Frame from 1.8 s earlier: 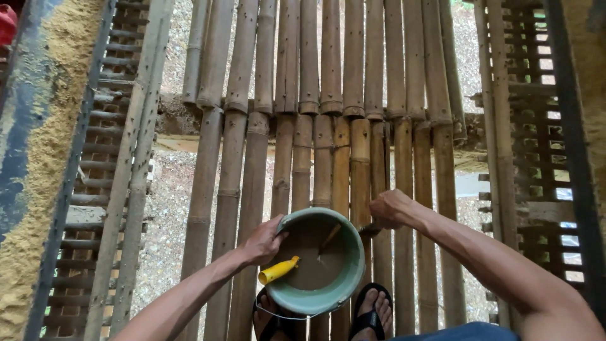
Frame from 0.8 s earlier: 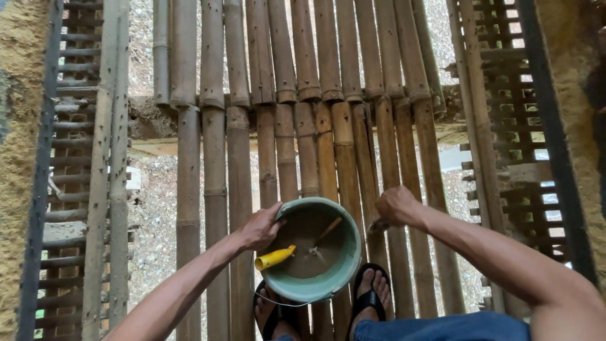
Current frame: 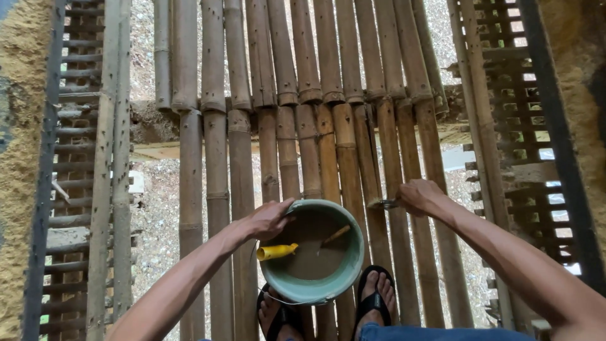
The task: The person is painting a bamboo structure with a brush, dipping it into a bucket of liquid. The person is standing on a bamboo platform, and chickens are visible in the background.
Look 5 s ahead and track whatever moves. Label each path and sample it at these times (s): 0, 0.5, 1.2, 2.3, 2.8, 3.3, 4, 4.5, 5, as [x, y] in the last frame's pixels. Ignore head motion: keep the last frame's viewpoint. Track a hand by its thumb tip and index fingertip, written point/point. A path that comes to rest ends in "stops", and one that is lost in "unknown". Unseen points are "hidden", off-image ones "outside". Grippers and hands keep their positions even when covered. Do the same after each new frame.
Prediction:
green plastic bucket: [312, 251] [311, 252] [291, 243] [274, 225] stops
dark-handled paintbrush: [386, 204] [322, 222] [306, 215] [306, 118] [304, 147] [306, 146] [328, 205] [312, 153] [327, 196]
left hand: [293, 221]/[290, 219] [294, 217]/[293, 213] [263, 221]/[259, 217] [246, 197]/[247, 189] [237, 201]/[238, 197] [237, 200]/[237, 196] [241, 200]/[241, 194] [241, 207]/[240, 200] [243, 208]/[244, 201]
right hand: [404, 204]/[408, 207] [347, 222]/[351, 224] [330, 214]/[332, 216] [328, 123]/[329, 124] [313, 147]/[317, 154] [324, 150]/[327, 153] [344, 208]/[339, 205] [334, 155]/[327, 156] [344, 199]/[341, 197]

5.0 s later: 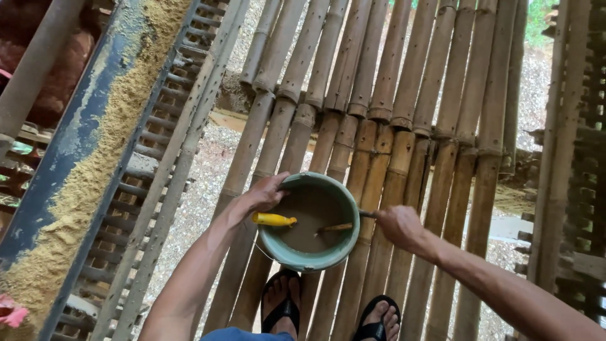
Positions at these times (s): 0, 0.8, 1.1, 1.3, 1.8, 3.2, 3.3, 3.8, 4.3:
green plastic bucket: [308, 222] [307, 231] [306, 230] [308, 232] [307, 231] [313, 232] [311, 234] [295, 262] [294, 269]
dark-handled paintbrush: [366, 214] [321, 214] [326, 211] [327, 206] [327, 202] [342, 198] [340, 201] [343, 189] [337, 185]
left hand: [289, 197]/[292, 190] [284, 210]/[283, 204] [283, 211]/[284, 206] [284, 212]/[284, 205] [284, 212]/[283, 204] [281, 223]/[288, 194] [278, 225]/[287, 196] [259, 244]/[272, 232] [265, 250]/[266, 237]
right hand: [383, 223]/[380, 220] [350, 224]/[336, 213] [353, 220]/[348, 216] [348, 213]/[346, 214] [343, 206]/[349, 214] [363, 206]/[363, 207] [368, 202]/[360, 207] [370, 176]/[372, 188] [348, 183]/[345, 182]

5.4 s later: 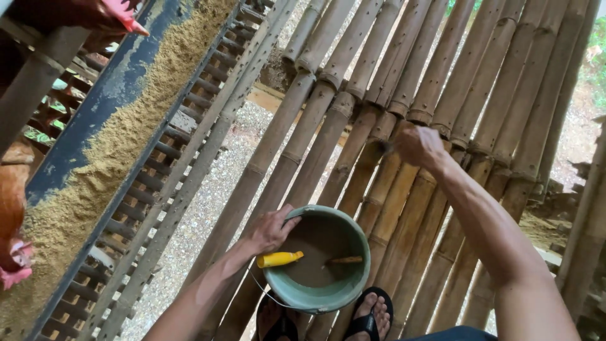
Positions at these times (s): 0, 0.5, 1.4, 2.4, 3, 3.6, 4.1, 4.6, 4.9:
dark-handled paintbrush: [388, 148] [383, 141] [382, 144] [376, 170] [351, 182] [361, 149] [361, 177] [333, 241] [336, 233]
right hand: [400, 151]/[400, 149] [400, 151]/[399, 151] [390, 161]/[390, 162] [400, 185]/[397, 182] [365, 184]/[360, 184] [371, 169]/[370, 171] [381, 180]/[379, 178] [351, 248]/[357, 253] [357, 241]/[359, 246]

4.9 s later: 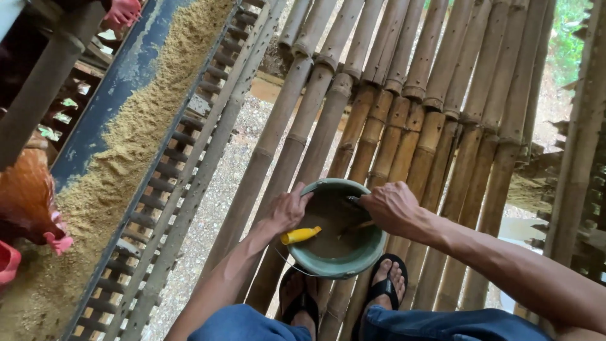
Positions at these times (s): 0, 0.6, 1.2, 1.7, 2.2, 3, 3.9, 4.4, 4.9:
green plastic bucket: [334, 228] [336, 230] [333, 240] stops
dark-handled paintbrush: [353, 200] [371, 188] [351, 182] [372, 95] [342, 159] [355, 162] [364, 110] [354, 185] [377, 158]
left hand: [311, 197]/[307, 198] [310, 201]/[305, 204] [300, 213]/[302, 211] [297, 210]/[301, 211] [299, 211]/[303, 212] [296, 211]/[302, 212] [296, 211]/[301, 214] [301, 214]/[300, 215] [307, 209]/[306, 208]
right hand: [374, 204]/[376, 210] [404, 191]/[400, 200] [357, 171]/[372, 178] [385, 94]/[391, 109] [354, 151]/[364, 155] [356, 163]/[362, 164] [373, 113]/[379, 118] [372, 188]/[364, 187] [387, 171]/[382, 164]

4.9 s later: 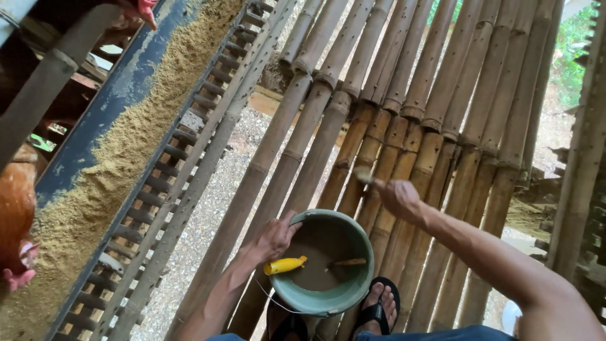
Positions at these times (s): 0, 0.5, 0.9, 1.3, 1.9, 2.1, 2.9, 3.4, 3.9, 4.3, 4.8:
dark-handled paintbrush: [370, 179] [372, 198] [393, 161] [382, 220] [395, 160] [382, 196] [347, 248] [344, 234] [350, 236] [348, 236] [356, 225]
left hand: [296, 229]/[296, 227] [301, 223]/[300, 225] [303, 223]/[302, 222] [306, 223]/[307, 222] [304, 222]/[305, 220] [304, 223]/[305, 223] [309, 219]/[305, 221] [310, 219]/[297, 220] [311, 219]/[297, 224] [311, 218]/[296, 224] [306, 222]/[292, 230]
right hand: [380, 193]/[375, 185] [391, 202]/[382, 201] [408, 176]/[405, 172] [393, 220]/[391, 213] [413, 175]/[412, 176] [401, 202]/[405, 203] [371, 254]/[368, 251] [366, 241]/[369, 239] [369, 243]/[372, 242] [368, 243]/[373, 240] [387, 237]/[377, 231]

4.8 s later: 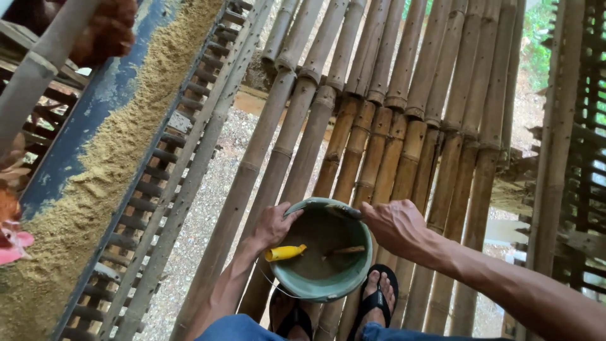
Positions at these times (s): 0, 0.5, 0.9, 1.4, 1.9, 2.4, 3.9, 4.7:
green plastic bucket: [320, 249] [320, 248] [321, 247] [321, 245] [321, 244] [321, 244] [324, 225] [321, 226]
dark-handled paintbrush: [351, 212] [353, 165] [322, 142] [318, 134] [321, 127] [316, 122] [321, 88] [321, 128]
left hand: [302, 214]/[289, 223] [297, 218]/[285, 228] [294, 220]/[283, 231] [292, 219]/[290, 229] [297, 215]/[285, 230] [300, 216]/[288, 231] [291, 197]/[283, 207] [293, 199]/[278, 216]
right hand: [382, 221]/[372, 216] [376, 169]/[374, 165] [340, 143]/[333, 139] [331, 139]/[342, 144] [335, 122]/[336, 120] [329, 131]/[327, 128] [336, 89]/[331, 91] [334, 121]/[326, 124]

